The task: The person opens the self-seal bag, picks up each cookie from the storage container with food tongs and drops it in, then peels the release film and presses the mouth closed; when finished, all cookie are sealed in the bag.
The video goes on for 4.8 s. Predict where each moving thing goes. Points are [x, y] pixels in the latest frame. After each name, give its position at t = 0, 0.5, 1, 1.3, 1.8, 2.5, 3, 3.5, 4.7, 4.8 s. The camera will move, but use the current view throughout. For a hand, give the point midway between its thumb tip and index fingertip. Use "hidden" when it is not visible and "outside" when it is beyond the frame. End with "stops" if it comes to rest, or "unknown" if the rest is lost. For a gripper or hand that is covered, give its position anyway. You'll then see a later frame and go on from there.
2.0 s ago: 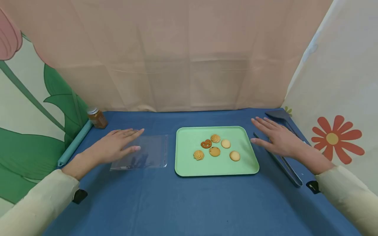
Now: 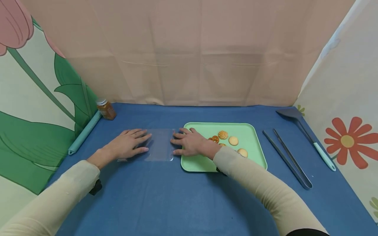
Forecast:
clear plastic self-seal bag: [152, 145] [152, 145] [152, 145] [153, 144] [153, 144] [154, 142] [153, 140] [154, 144] [151, 133] [151, 132]
left hand: [147, 142] [149, 144] [150, 144] [149, 144] [149, 143] [150, 142] [149, 142] [150, 144] [146, 131] [145, 129]

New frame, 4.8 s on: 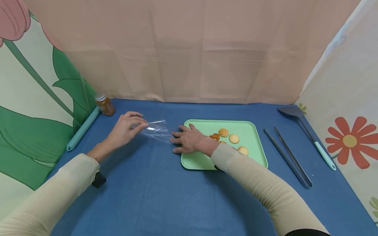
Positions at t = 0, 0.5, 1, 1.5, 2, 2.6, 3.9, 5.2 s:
clear plastic self-seal bag: [151, 130] [151, 128] [147, 132] [149, 139] [151, 138] [151, 137] [152, 134] [155, 134]
left hand: [145, 127] [143, 122] [143, 130] [143, 136] [145, 137] [145, 137] [146, 133] [147, 133]
right hand: [169, 145] [169, 146] [169, 147] [170, 145] [170, 145] [170, 147] [170, 148] [224, 131]

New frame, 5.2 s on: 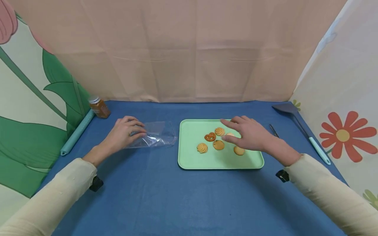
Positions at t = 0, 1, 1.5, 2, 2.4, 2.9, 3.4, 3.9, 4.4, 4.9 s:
metal food tongs: [274, 132] [274, 132] [288, 154] [289, 151] [290, 139] [254, 145] [243, 147] [237, 151] [232, 153] [231, 151]
right hand: [219, 131] [280, 148] [282, 154] [284, 149] [283, 138] [257, 143] [243, 145] [237, 149] [232, 151] [231, 151]

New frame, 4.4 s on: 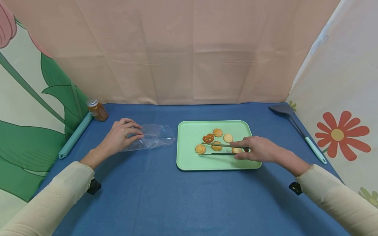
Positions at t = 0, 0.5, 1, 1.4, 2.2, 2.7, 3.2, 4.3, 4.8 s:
metal food tongs: [228, 149] [228, 149] [228, 149] [228, 149] [225, 145] [211, 140] [199, 136] [182, 134] [175, 134]
swirl butter cookie: [200, 149] [200, 149] [200, 149] [200, 148] [198, 145] [183, 141] [171, 137] [154, 135] [148, 137]
right hand: [230, 151] [229, 151] [229, 151] [228, 151] [227, 148] [211, 143] [198, 137] [180, 135] [172, 136]

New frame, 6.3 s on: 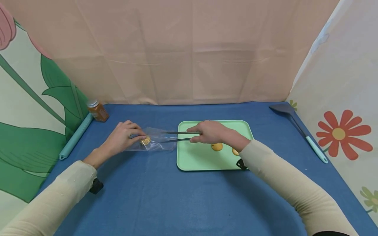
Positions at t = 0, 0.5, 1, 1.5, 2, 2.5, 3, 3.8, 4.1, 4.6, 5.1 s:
metal food tongs: [188, 136] [211, 135] [236, 134] [238, 137] [236, 138] [235, 138] [234, 139] [231, 137] [224, 136] [210, 137] [201, 137]
brown pretzel-shaped cookie: [208, 138] [208, 138] [208, 138] [208, 138] [208, 138] [208, 138] [208, 138] [204, 136] [196, 135] [182, 138] [174, 139]
right hand: [186, 137] [212, 137] [237, 136] [239, 139] [236, 139] [236, 140] [235, 140] [232, 139] [225, 137] [211, 138] [201, 138]

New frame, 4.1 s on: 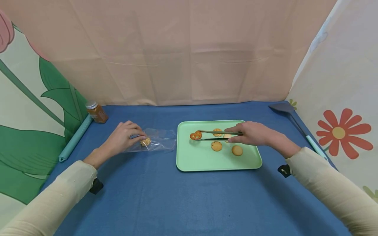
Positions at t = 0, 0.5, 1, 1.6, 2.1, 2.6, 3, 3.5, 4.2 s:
metal food tongs: [223, 136] [209, 138] [200, 138] [192, 138] [185, 138] [178, 137] [175, 136] [173, 136] [179, 138]
brown pretzel-shaped cookie: [196, 136] [181, 139] [173, 140] [165, 140] [158, 138] [152, 136] [150, 136] stops
right hand: [224, 138] [210, 139] [200, 138] [190, 139] [183, 139] [177, 137] [173, 137] [170, 137] [178, 139]

